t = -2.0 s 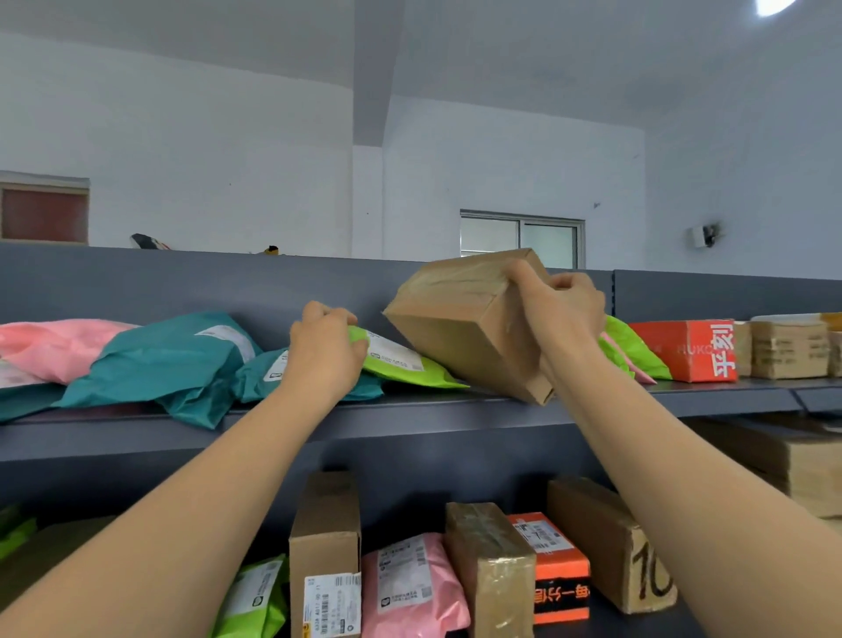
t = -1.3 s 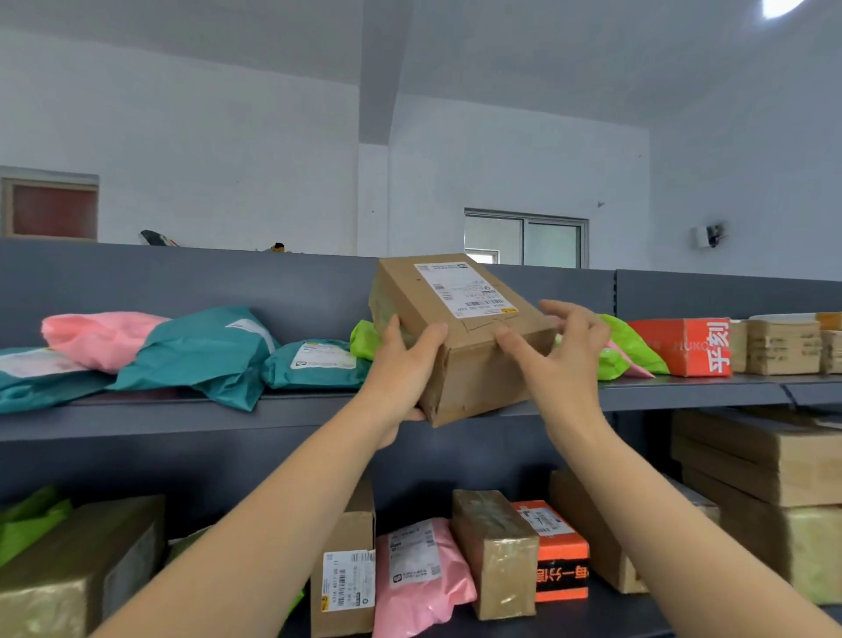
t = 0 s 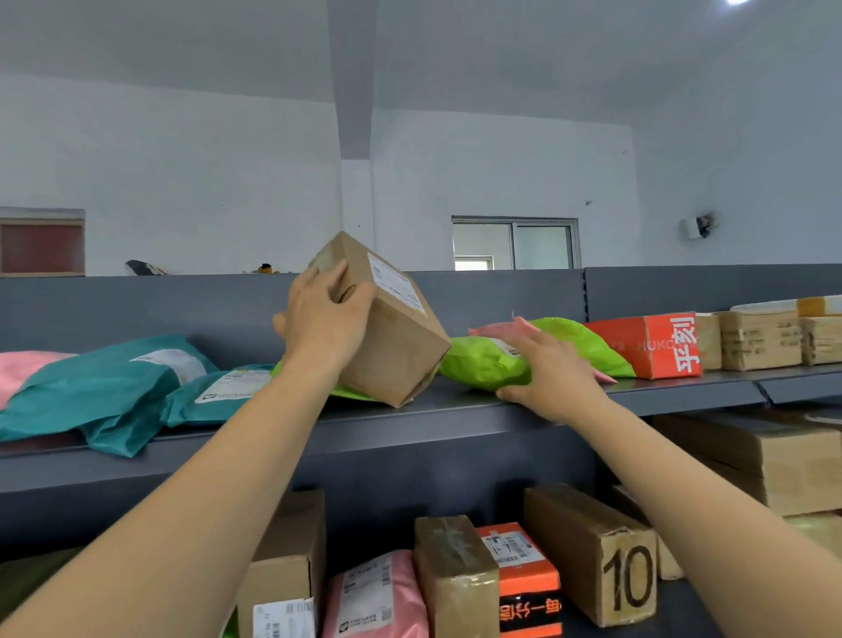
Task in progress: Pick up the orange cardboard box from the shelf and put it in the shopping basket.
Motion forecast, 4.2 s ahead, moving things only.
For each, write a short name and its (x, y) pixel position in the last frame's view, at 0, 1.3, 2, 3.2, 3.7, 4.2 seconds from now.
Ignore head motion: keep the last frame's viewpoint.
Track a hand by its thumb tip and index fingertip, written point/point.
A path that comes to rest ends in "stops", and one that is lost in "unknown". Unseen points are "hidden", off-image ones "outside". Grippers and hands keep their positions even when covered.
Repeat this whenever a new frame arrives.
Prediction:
large plain cardboard box: (380, 322) (440, 358) hidden hidden hidden (362, 363)
large green mailer bag: (484, 363) (537, 275) (429, 323) (548, 319) (547, 346) (556, 352)
pink mailer bag: (513, 332) (513, 332) (513, 332) (595, 334) (645, 300) (629, 374)
left hand: (365, 273)/(345, 254) (408, 351)/(384, 342) (447, 353)/(404, 330) (483, 322)/(452, 297) (488, 361)/(472, 339) (596, 381)/(517, 348)
right hand: (495, 393)/(485, 334) (578, 283)/(570, 304) (464, 400)/(441, 381) (598, 331)/(581, 332) (629, 342)/(603, 326) (620, 502)/(587, 466)

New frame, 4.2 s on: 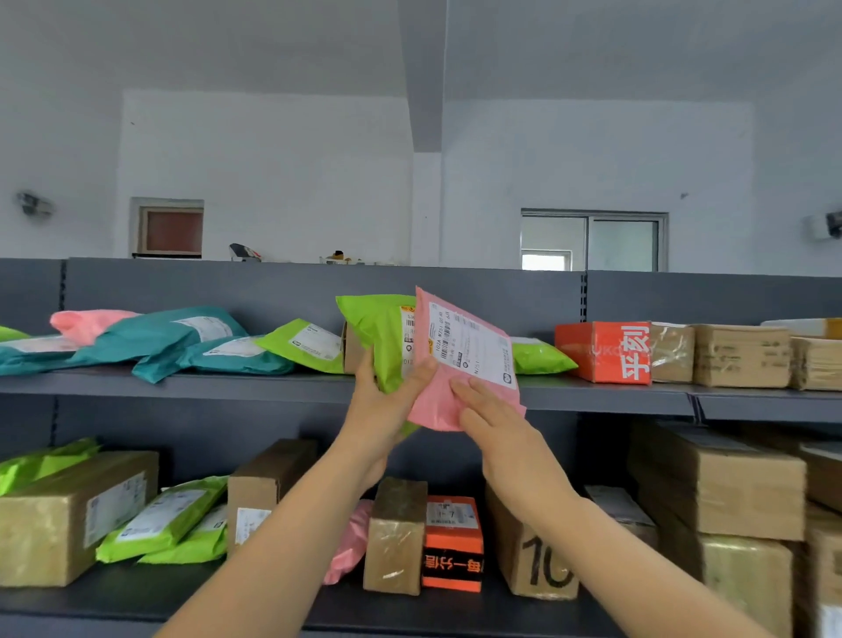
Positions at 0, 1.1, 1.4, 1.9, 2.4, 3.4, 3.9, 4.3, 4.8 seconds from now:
large green mailer bag: (382, 337) (391, 244) (402, 242) (397, 275) (418, 291) (502, 366) (480, 340) stops
pink mailer bag: (463, 362) (466, 296) (471, 301) (479, 314) (471, 305) (515, 339) (522, 330) stops
puffy green mailer bag: (541, 357) (503, 355) (498, 354) (519, 330) (504, 323) (514, 331) (530, 340) (533, 336) (518, 336)
orange cardboard box: (606, 353) (606, 353) (606, 353) (606, 353) (606, 353) (606, 353) (596, 350) (641, 349) (617, 350)
left hand: (443, 366)/(409, 336) (414, 299)/(398, 273) (418, 299)/(402, 270) (431, 325)/(393, 287) (466, 344)/(440, 306) (493, 312)/(463, 298) (581, 373)/(562, 365) (575, 374)/(564, 351) (644, 348)/(623, 345)
right hand: (498, 477)/(464, 439) (516, 362)/(521, 322) (536, 345)/(528, 339) (558, 334)/(549, 324) (540, 388)/(524, 350) (551, 355)/(545, 320) (583, 342)/(610, 322) (626, 353)/(699, 288) (628, 427)/(653, 352)

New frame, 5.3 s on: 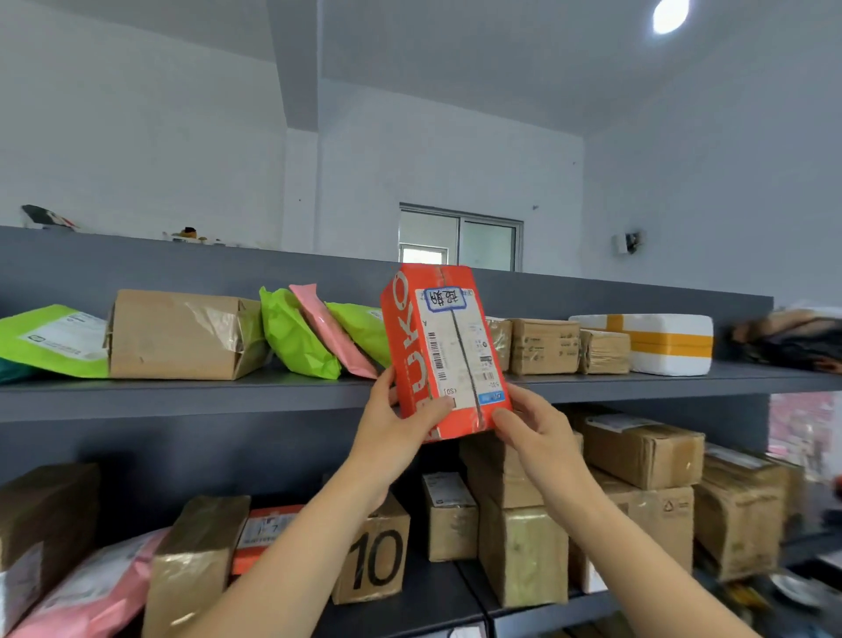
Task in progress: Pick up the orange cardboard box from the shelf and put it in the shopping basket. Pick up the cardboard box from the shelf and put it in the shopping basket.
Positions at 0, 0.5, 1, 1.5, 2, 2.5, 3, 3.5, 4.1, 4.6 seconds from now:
orange cardboard box: (442, 350) (717, 472) outside hidden hidden hidden hidden hidden hidden hidden
left hand: (450, 399)/(414, 360) (730, 553)/(641, 446) unknown
right hand: (491, 409)/(483, 381) (761, 590)/(761, 557) unknown

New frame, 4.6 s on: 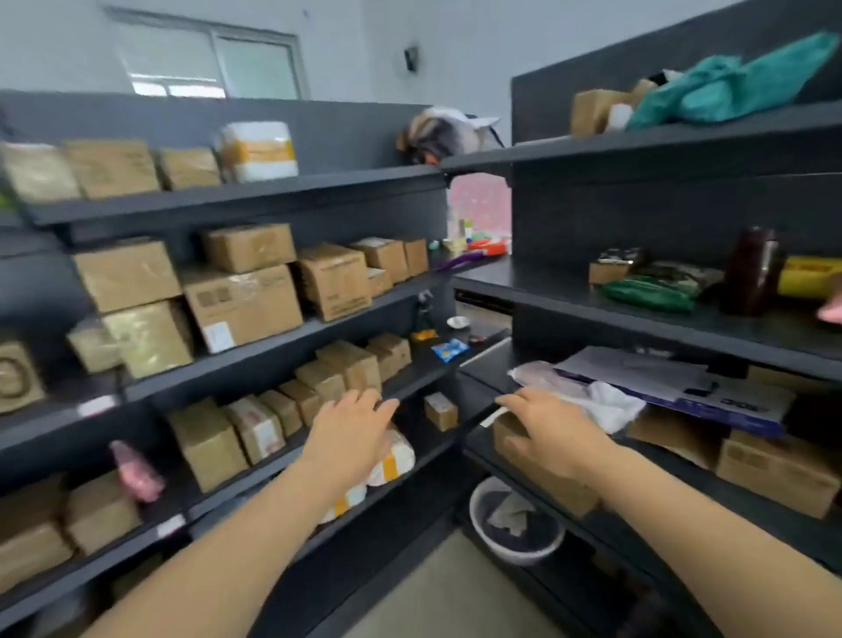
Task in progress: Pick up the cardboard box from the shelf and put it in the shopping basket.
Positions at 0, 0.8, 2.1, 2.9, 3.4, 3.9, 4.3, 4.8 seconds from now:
small taped cardboard box: (39, 172) (39, 172) (20, 174) outside outside outside outside outside
cardboard box with printed sides: (112, 167) (112, 167) (112, 167) (112, 167) (112, 167) (112, 167) (112, 167) (79, 166)
left hand: (397, 428)/(400, 388) outside outside outside outside outside outside outside
right hand: (500, 434)/(490, 390) (17, 299)/(17, 253) outside/(14, 142) outside outside outside outside (51, 154)/(71, 107)

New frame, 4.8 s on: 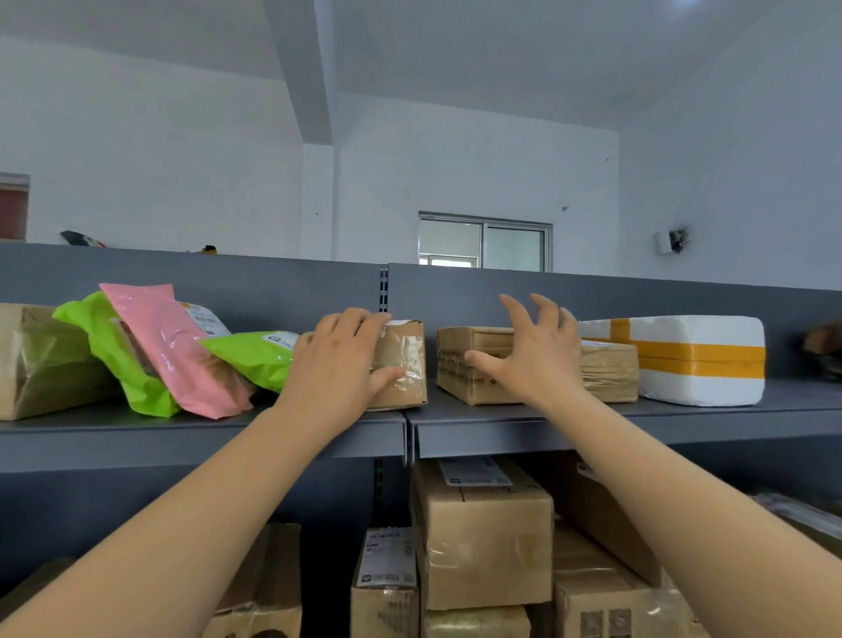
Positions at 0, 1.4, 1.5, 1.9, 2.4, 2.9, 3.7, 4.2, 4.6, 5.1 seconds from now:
small taped cardboard box: (396, 364) (379, 363) stops
cardboard box with printed sides: (484, 364) (509, 363) (507, 363) (494, 371) (498, 369) (478, 368) (448, 365) stops
flat wrinkled cardboard box: (609, 371) (609, 371) (609, 371) (609, 371) (586, 370) (618, 344) (619, 373) (634, 377) (602, 361) (683, 384)
white foam box with yellow tape: (691, 359) (691, 359) (691, 359) (691, 359) (691, 359) (691, 359) (691, 359) (666, 358) (635, 358) (637, 324)
left hand: (408, 360)/(389, 304) (501, 406)/(462, 311) (500, 402)/(460, 309) (517, 378)/(494, 327) (520, 353)/(502, 330) (515, 362)/(487, 318) (579, 376)/(555, 344) (586, 394)/(582, 356) (632, 378)/(615, 333) (708, 343)/(664, 315)
right hand: (468, 349)/(505, 293) (557, 389)/(583, 339) (557, 385)/(580, 337) (537, 361)/(547, 310) (570, 357)/(597, 321) (595, 375)/(670, 302) (573, 362)/(632, 322) (661, 368)/(708, 312) (680, 352)/(729, 299) (707, 372)/(767, 313)

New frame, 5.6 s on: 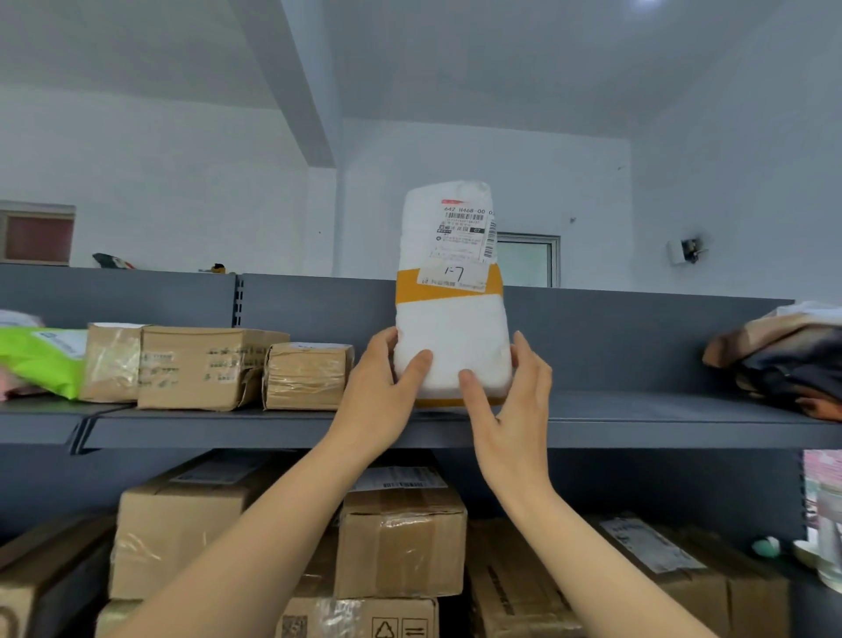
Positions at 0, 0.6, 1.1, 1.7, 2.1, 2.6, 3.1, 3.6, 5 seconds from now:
white foam box with yellow tape: (450, 295) (436, 363) (413, 358) (419, 352) stops
brown box with large white label: (754, 588) (754, 588) (754, 588) (754, 588) (754, 588) (754, 588) (739, 589) (750, 591) outside
left hand: (424, 347)/(405, 321) (433, 367)/(393, 312) (408, 371)/(367, 325) (526, 542)/(528, 509) outside/(631, 583) outside/(741, 589) (707, 608)/(681, 550) (672, 591)/(671, 549) (833, 587)/(792, 555)
right hand: (460, 374)/(511, 328) (456, 362)/(480, 326) (434, 382)/(448, 349) (557, 499)/(571, 461) outside outside/(798, 616) (750, 593)/(754, 549) (749, 593)/(785, 575) outside

